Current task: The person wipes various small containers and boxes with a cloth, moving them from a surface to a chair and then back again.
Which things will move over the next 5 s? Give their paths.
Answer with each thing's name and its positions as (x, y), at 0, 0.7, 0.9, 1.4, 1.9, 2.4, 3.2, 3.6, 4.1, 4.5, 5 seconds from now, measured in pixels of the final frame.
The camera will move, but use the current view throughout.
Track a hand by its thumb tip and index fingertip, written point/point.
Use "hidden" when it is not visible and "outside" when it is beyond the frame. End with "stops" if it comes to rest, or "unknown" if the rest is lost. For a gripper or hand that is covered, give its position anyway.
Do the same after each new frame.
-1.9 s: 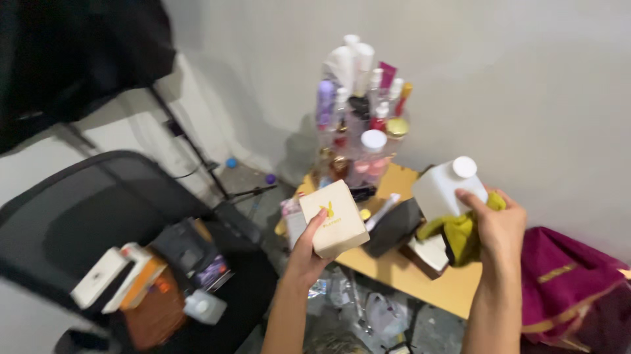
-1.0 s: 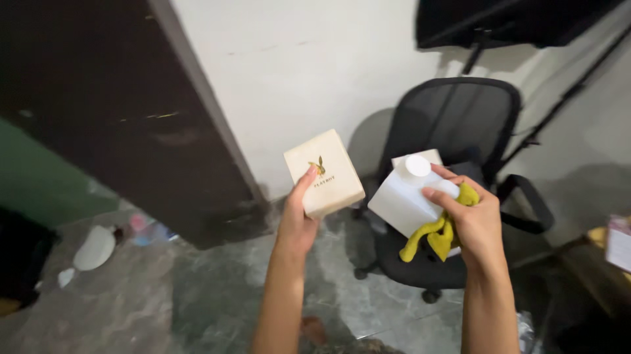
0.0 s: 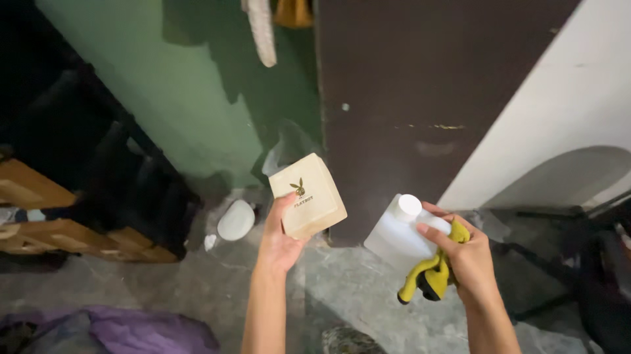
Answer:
cream Playboy box: (308, 197) (104, 130) outside outside outside outside outside outside outside outside outside
white plastic jug: (402, 236) (239, 153) (175, 131) outside outside outside outside stops
yellow cloth with black trim: (434, 270) (274, 185) (223, 162) (25, 87) outside outside outside outside outside outside outside
left hand: (288, 196)/(302, 186) (127, 138)/(168, 136) (14, 115)/(91, 116) outside outside outside outside outside outside outside outside
right hand: (422, 226)/(424, 220) (262, 144)/(273, 142) (207, 120)/(215, 109) outside outside outside outside outside outside outside outside

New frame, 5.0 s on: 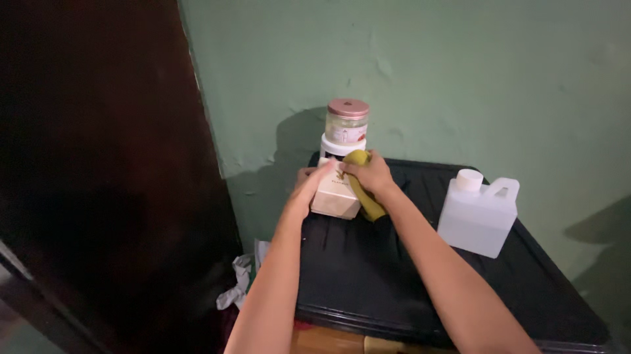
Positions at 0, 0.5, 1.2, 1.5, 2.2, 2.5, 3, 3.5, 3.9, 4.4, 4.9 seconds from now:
cream Playboy box: (335, 190) (324, 156) (399, 114) (401, 108) (373, 99) stops
white plastic jug: (477, 216) (477, 216) (477, 216) (477, 216) (510, 222) (496, 209) (412, 203) (385, 198) (383, 200) (296, 202) (296, 202)
yellow cloth with black trim: (364, 192) (385, 186) (421, 166) (418, 163) (557, 194) (556, 199) (450, 209) (426, 196) (425, 235) (378, 204) (380, 174)
left hand: (325, 160)/(327, 176) (303, 133)/(319, 139) (386, 107)/(371, 103) (386, 107)/(362, 100) (398, 148)/(360, 140) (481, 236)/(455, 171) (419, 208)/(384, 168) (390, 222)/(375, 161) (376, 219)/(373, 160) (356, 182)/(317, 129) (392, 189)/(375, 182)
right hand: (342, 164)/(363, 152) (343, 159)/(350, 133) (399, 131)/(410, 115) (396, 125)/(410, 113) (504, 215)/(492, 181) (496, 198)/(497, 171) (433, 174)/(432, 172) (426, 129)/(392, 144) (404, 195)/(404, 184) (375, 234)/(376, 206) (382, 201)/(373, 185)

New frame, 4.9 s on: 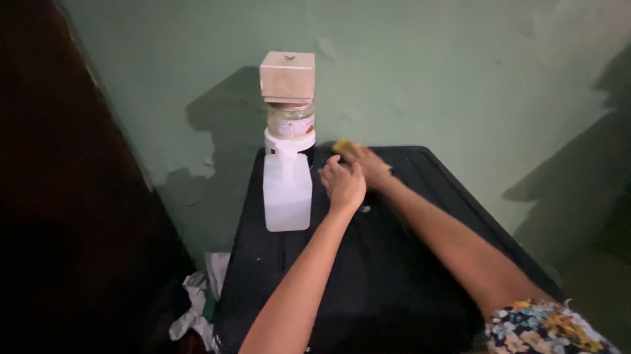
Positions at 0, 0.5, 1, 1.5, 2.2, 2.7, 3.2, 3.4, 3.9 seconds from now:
yellow cloth with black trim: (344, 148) (356, 147) (474, 147) (357, 248) (186, 233) (241, 238) (597, 249) outside outside
left hand: (357, 162)/(340, 157) (358, 166)/(337, 152) (337, 161)/(321, 149) (355, 178)/(354, 168) (125, 259)/(125, 239) (222, 239)/(209, 217) (440, 260)/(427, 228) (553, 289)/(534, 248) outside
right hand: (348, 175)/(338, 160) (360, 168)/(356, 148) (433, 143)/(435, 138) (400, 274)/(368, 253) (168, 263)/(173, 251) (253, 268)/(243, 244) (609, 277)/(606, 246) outside outside

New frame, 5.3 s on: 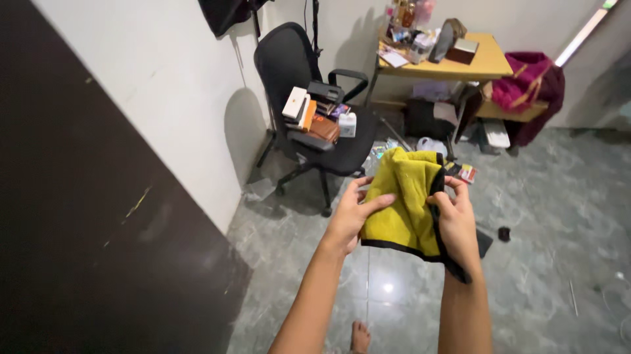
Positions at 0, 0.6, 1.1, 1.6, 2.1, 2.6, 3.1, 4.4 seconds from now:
yellow cloth with black trim: (405, 206) (397, 126) (349, 97) (336, 139) (326, 128) (329, 114) (307, 97) (177, 282)
stack of white and black boxes: (298, 106) (298, 106) (298, 106) (300, 122) (301, 121) (301, 103) (261, 90) (26, 349)
orange Louis Vuitton box: (310, 116) (310, 116) (310, 116) (315, 132) (316, 116) (318, 98) (280, 87) (115, 275)
left hand: (392, 199)/(377, 177) (331, 120)/(326, 118) (297, 100)/(282, 109) (299, 113)/(277, 122) (300, 106)/(283, 123) (292, 83)/(291, 101) (243, 85)/(253, 99) outside/(23, 351)
right hand: (434, 194)/(439, 180) (417, 96)/(404, 95) (347, 70)/(346, 82) (323, 127)/(324, 130) (313, 115)/(312, 114) (317, 98)/(314, 102) (283, 78)/(276, 85) (97, 279)/(117, 290)

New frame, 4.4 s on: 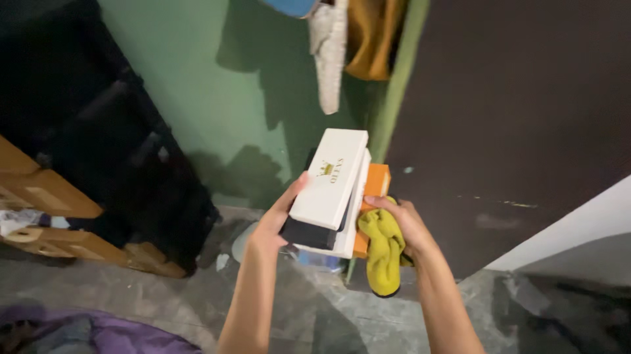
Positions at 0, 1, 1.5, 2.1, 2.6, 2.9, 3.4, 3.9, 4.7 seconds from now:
yellow cloth with black trim: (383, 248) (216, 185) (117, 123) (80, 152) (87, 169) (92, 175) (88, 124) (39, 128) (10, 143)
stack of white and black boxes: (329, 191) (94, 96) outside outside outside stops
orange Louis Vuitton box: (373, 199) (248, 130) (160, 76) (140, 98) (146, 115) (147, 116) (141, 151) (157, 213) (175, 168)
left hand: (302, 176)/(324, 181) (110, 71)/(144, 78) outside outside/(14, 15) outside outside (57, 126)/(95, 119) (118, 153)/(150, 157) (104, 151)/(134, 154)
right hand: (371, 199)/(365, 208) (215, 126)/(219, 133) (111, 58)/(121, 65) (86, 89)/(113, 95) (96, 109)/(122, 114) (102, 116)/(128, 121) (83, 98)/(106, 102) (19, 143)/(39, 105) outside/(15, 121)

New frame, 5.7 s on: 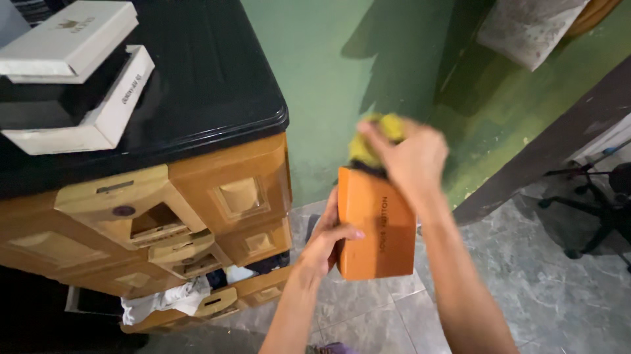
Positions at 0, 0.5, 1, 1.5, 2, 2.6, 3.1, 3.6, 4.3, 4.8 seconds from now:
yellow cloth with black trim: (378, 141) (368, 172) (353, 184) (394, 198) (433, 170) (366, 176) (363, 185) (433, 144) (460, 127) (430, 177)
orange Louis Vuitton box: (377, 223) (372, 225) (381, 237) (346, 179) (390, 215) (363, 192) (364, 174) (368, 188) (386, 216) (387, 164)
left hand: (357, 235)/(351, 185) (360, 226)/(356, 195) (344, 204)/(344, 193) (344, 204)/(321, 186) (362, 230)/(347, 185) (346, 215)/(324, 179) (333, 205)/(310, 179) (349, 208)/(330, 174) (339, 213)/(352, 211) (363, 197)/(347, 172)
right hand: (362, 128)/(384, 129) (365, 162)/(381, 154) (334, 209)/(350, 190) (367, 209)/(407, 185) (427, 179)/(432, 163) (346, 203)/(379, 168) (329, 220)/(366, 181) (415, 152)/(424, 149) (456, 128)/(453, 118) (408, 172)/(416, 157)

